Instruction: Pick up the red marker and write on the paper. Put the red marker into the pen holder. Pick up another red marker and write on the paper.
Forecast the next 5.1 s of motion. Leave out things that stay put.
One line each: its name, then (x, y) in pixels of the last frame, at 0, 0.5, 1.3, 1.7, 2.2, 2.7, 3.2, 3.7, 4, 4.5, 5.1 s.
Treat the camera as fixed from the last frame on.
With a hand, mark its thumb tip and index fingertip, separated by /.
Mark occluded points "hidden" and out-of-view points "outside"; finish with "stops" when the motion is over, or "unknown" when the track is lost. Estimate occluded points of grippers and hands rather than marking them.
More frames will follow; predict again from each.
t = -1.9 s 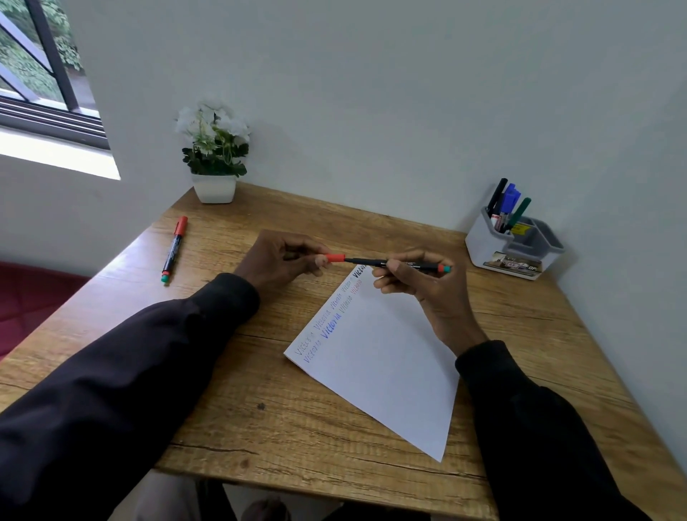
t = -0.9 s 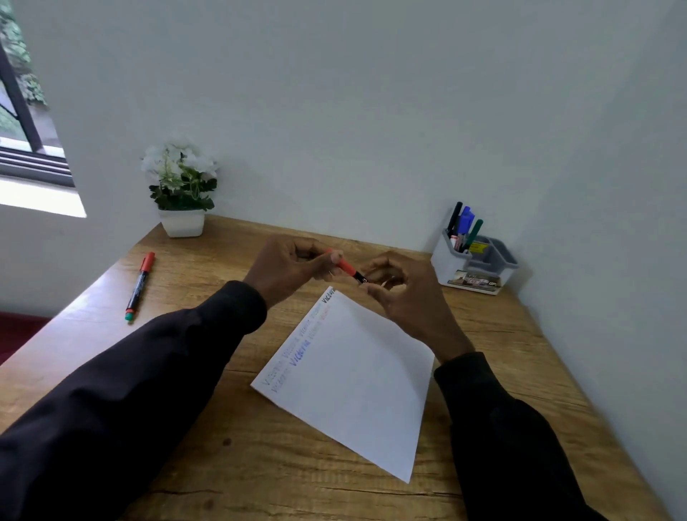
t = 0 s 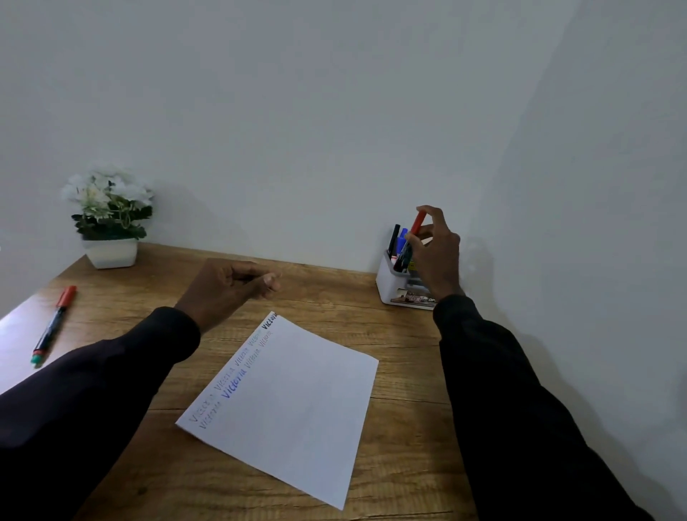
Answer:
red marker with black barrel: (409, 243) (400, 249) (397, 255) stops
red marker with black barrel: (54, 325) (54, 325) (54, 325) (54, 325) (54, 325) (54, 325) (54, 325) (54, 325) (112, 325) (203, 305) (298, 288)
red marker cap: (418, 222) (403, 238) (399, 247) (396, 252) (398, 246) stops
red marker cap: (67, 297) (67, 297) (67, 297) (67, 297) (67, 297) (67, 297) (67, 297) (67, 297) (98, 312) (189, 306) (260, 294)
left hand: (273, 281)/(278, 276) (254, 284)/(261, 281) (203, 291)/(212, 282) (197, 298)/(205, 289) (184, 299)/(194, 287) (138, 307)/(147, 295) outside/(4, 317) outside (30, 331)/(36, 321) (168, 313)/(178, 303) (244, 298)/(248, 295)
right hand: (406, 237)/(418, 210) (393, 250)/(407, 228) (413, 261)/(404, 247) (409, 257)/(404, 246) (407, 240)/(407, 234) (295, 268)/(292, 267) (137, 300)/(136, 297) (70, 330)/(46, 321) (99, 343)/(107, 337) (213, 301)/(208, 299) (278, 284)/(253, 299)

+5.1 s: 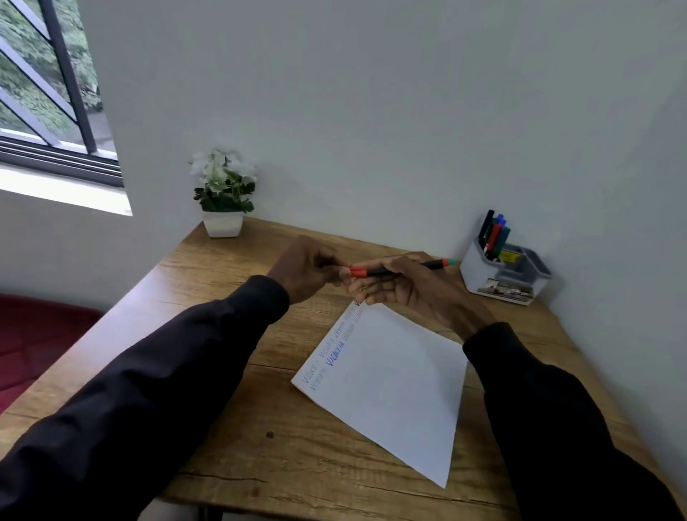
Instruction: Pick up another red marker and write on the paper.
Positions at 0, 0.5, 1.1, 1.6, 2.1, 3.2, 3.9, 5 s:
red marker with black barrel: (399, 269) (415, 287) (405, 295) (401, 295) (404, 293) stops
red marker cap: (357, 272) (336, 291) (337, 285) hidden hidden hidden hidden hidden
left hand: (348, 274)/(350, 272) (335, 283)/(338, 278) (355, 309)/(352, 291) (355, 308)/(351, 292) (355, 310)/(352, 295) stops
right hand: (382, 263)/(355, 276) (383, 293)/(378, 296) (376, 300)/(380, 306) (374, 301)/(377, 307) (376, 299)/(378, 305) stops

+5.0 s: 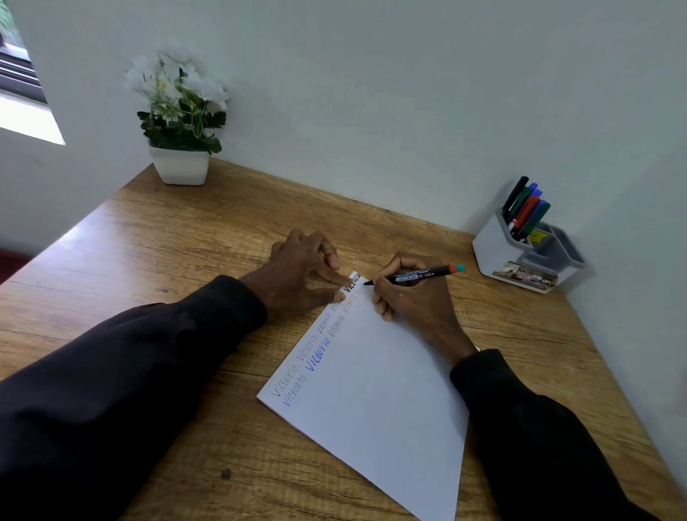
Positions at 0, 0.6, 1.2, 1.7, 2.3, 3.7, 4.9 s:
red marker with black barrel: (414, 276) (414, 274) (417, 272) (420, 270) (418, 271) (410, 266) (575, 201)
red marker cap: hidden hidden hidden hidden hidden (351, 252) (600, 174)
left hand: (347, 296)/(350, 279) (348, 297)/(347, 276) (348, 297)/(351, 280) (350, 296)/(349, 275) (349, 298)/(349, 276) (336, 250)/(342, 248) (393, 216)/(393, 233)
right hand: (378, 278)/(382, 287) (380, 277)/(381, 285) (381, 278)/(383, 285) (382, 277)/(383, 280) (384, 278)/(386, 284) (417, 265)/(411, 266) (562, 208)/(623, 153)

